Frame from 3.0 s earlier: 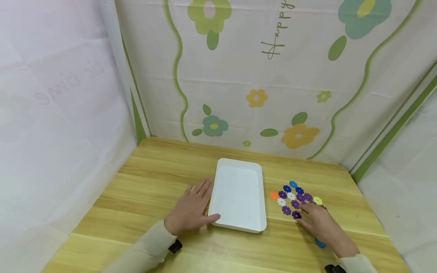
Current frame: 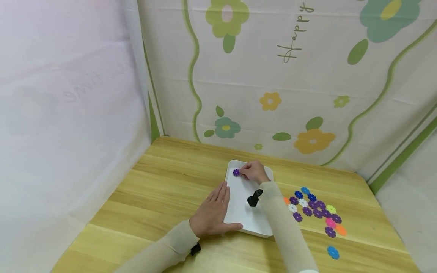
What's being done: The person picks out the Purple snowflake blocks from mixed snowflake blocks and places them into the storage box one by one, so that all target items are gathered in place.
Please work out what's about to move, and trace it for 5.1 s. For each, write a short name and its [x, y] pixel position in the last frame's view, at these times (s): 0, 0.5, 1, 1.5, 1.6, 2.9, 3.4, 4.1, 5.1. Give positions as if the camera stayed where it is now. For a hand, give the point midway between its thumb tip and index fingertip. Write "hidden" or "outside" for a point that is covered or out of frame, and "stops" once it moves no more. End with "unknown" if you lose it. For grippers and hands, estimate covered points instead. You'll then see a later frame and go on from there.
purple snowflake block: [298, 217] [298, 217] [298, 217] [298, 217] [298, 217] [296, 216] [283, 199] [245, 181] [235, 182]
right hand: [240, 173] [245, 172] [270, 180] [296, 201] [299, 206] [297, 218] [288, 199] [249, 181] [239, 182]

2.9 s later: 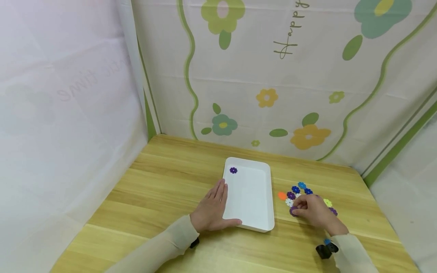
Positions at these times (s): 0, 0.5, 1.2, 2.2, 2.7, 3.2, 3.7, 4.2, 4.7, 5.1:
purple snowflake block: [294, 211] [280, 195] [243, 178] [233, 179] stops
purple snowflake block: [291, 196] [291, 196] [291, 196] [291, 196] [291, 196] [291, 196] [291, 196] [291, 195] [291, 193] [281, 187]
right hand: [294, 213] [285, 195] [247, 177] [237, 179] [251, 183] [279, 187] [292, 198] [291, 199] [292, 194] [283, 186]

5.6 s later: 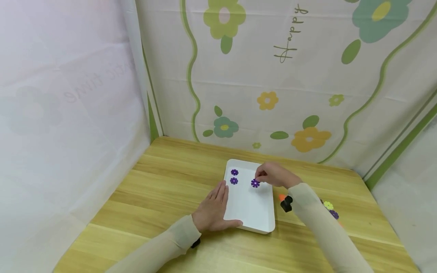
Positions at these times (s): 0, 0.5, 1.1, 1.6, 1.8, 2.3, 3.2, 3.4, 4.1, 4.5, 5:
purple snowflake block: [255, 183] [235, 188] [233, 190] stops
purple snowflake block: [305, 207] [305, 207] [305, 207] [305, 207] [305, 207] [305, 207] [304, 206] [304, 206] [287, 195] [262, 189] [238, 196]
right hand: [257, 183] [237, 187] [234, 189] [247, 187] [261, 187] [297, 203] [304, 210] [305, 210] [290, 195] [265, 189] [240, 195]

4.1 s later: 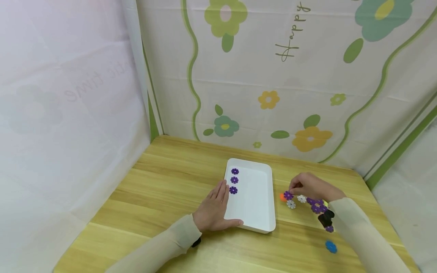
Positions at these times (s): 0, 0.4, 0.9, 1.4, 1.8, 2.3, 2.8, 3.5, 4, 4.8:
purple snowflake block: [288, 195] [263, 189] [239, 196] [234, 199] stops
purple snowflake block: [329, 228] [329, 228] [329, 228] [329, 228] [329, 228] [329, 228] [329, 228] [329, 228] [326, 225] [300, 217]
right hand: [291, 195] [266, 189] [241, 194] [236, 198] [235, 200] [253, 196] [293, 206] [327, 225] [328, 229] [303, 218]

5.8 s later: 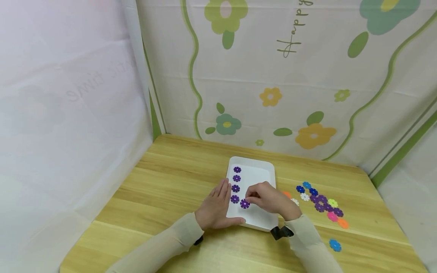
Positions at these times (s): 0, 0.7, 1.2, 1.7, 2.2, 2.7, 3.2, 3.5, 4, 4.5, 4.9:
purple snowflake block: [245, 203] [235, 209] stops
purple snowflake block: [338, 212] [338, 212] [338, 212] [338, 212] [338, 212] [338, 212] [337, 213] [330, 206] [290, 182] [265, 170] [260, 171]
right hand: [247, 203] [237, 208] [243, 206] [283, 196] [324, 195] [339, 208] [338, 211] [331, 204] [293, 182] [267, 169] [262, 170]

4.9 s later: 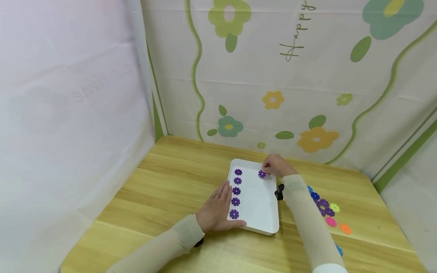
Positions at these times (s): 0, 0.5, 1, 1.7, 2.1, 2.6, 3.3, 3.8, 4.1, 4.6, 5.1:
purple snowflake block: [324, 203] [324, 203] [324, 203] [324, 203] [324, 201] [326, 202] [296, 185] [268, 179] [263, 182] [262, 185] [261, 186]
right hand: [264, 173] [264, 174] [285, 172] [322, 197] [326, 204] [329, 203] [299, 184] [271, 178] [265, 180] [261, 183] [270, 181]

